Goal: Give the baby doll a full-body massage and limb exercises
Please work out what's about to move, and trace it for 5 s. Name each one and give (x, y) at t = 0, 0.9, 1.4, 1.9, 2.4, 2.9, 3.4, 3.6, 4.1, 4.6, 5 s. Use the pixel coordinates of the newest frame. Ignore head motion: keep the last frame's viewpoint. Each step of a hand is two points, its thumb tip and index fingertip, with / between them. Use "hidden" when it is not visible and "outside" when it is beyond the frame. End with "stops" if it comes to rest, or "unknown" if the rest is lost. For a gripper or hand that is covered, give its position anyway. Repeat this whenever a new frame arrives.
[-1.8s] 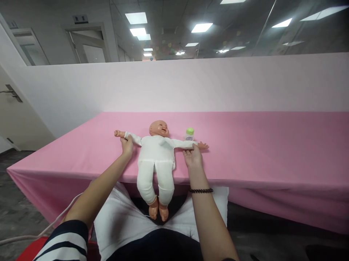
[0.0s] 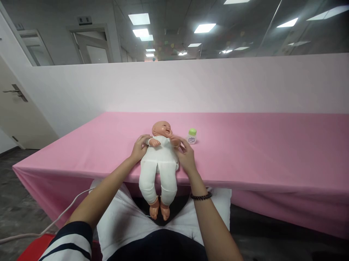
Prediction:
left hand: (148, 145)/(151, 138) (137, 138)/(133, 135) (147, 145)/(153, 139) (138, 140)/(137, 138) (144, 140)/(140, 134) (150, 144)/(152, 137) unknown
right hand: (175, 147)/(176, 138) (194, 146)/(196, 144) (174, 152)/(169, 145) (196, 148)/(194, 146) (189, 147)/(197, 142) (176, 149)/(178, 143) (196, 146)/(198, 146) (192, 146)/(198, 144) (177, 148)/(179, 142) (198, 147)/(199, 147) (177, 147)/(183, 139)

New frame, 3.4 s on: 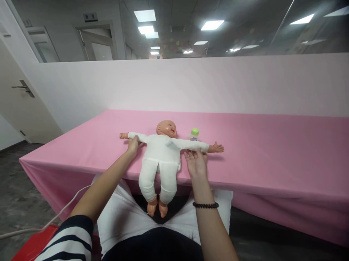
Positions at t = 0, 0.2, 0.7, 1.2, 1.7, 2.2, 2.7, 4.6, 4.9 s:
right hand: (197, 146)/(200, 146) (193, 145)/(200, 144) (178, 148)/(181, 141) (200, 147)/(201, 147) (178, 146)/(185, 138) (199, 144)/(204, 143) (196, 145)/(204, 143) unknown

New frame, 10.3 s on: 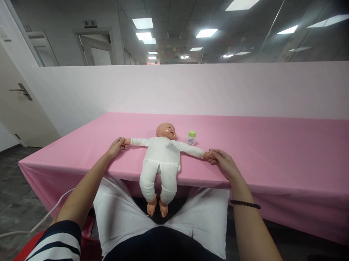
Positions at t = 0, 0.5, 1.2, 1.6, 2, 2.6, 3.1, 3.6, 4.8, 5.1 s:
left hand: (126, 138)/(124, 142) (126, 138)/(124, 142) (127, 141)/(128, 142) (122, 150)/(119, 145) (148, 204)/(135, 186) (146, 200)/(139, 190) (132, 200)/(123, 197) (147, 167)/(140, 165) (135, 194)/(126, 191) (149, 172)/(138, 167)
right hand: (210, 151)/(209, 151) (211, 153)/(209, 151) (207, 152)/(209, 149) (194, 151)/(198, 146) (199, 150)/(204, 147) (198, 150)/(204, 147) (200, 149)/(209, 145) (177, 150)/(175, 139) (197, 143)/(206, 134) (178, 151)/(176, 140)

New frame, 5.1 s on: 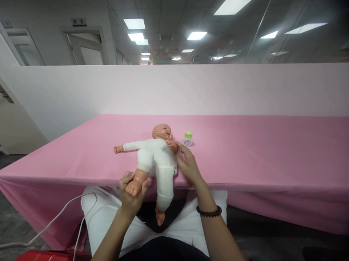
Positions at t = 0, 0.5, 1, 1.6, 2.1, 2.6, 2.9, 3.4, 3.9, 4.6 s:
left hand: (145, 179)/(133, 174) (143, 182)/(131, 180) (123, 209)/(113, 210) (148, 155)/(141, 155) (128, 186)/(119, 184) unknown
right hand: (175, 154)/(172, 142) (179, 149)/(180, 137) (198, 151)/(206, 145) (170, 151)/(163, 140) (190, 141)/(196, 133) (195, 141)/(202, 134) (175, 143)/(173, 131) (178, 140)/(181, 130) (198, 149)/(204, 142) (169, 151)/(164, 141)

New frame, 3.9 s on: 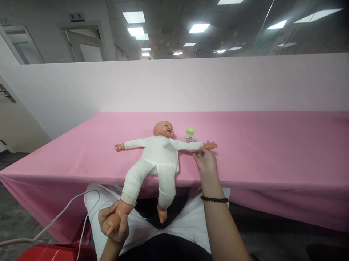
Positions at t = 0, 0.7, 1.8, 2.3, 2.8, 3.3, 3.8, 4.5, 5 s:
right hand: (200, 146)/(206, 139) (171, 149)/(166, 138) (183, 137)/(187, 128) (175, 142)/(172, 131) (200, 146)/(205, 140) (182, 138)/(185, 129) (182, 138)/(184, 129) (201, 149)/(207, 141) (201, 149)/(206, 143)

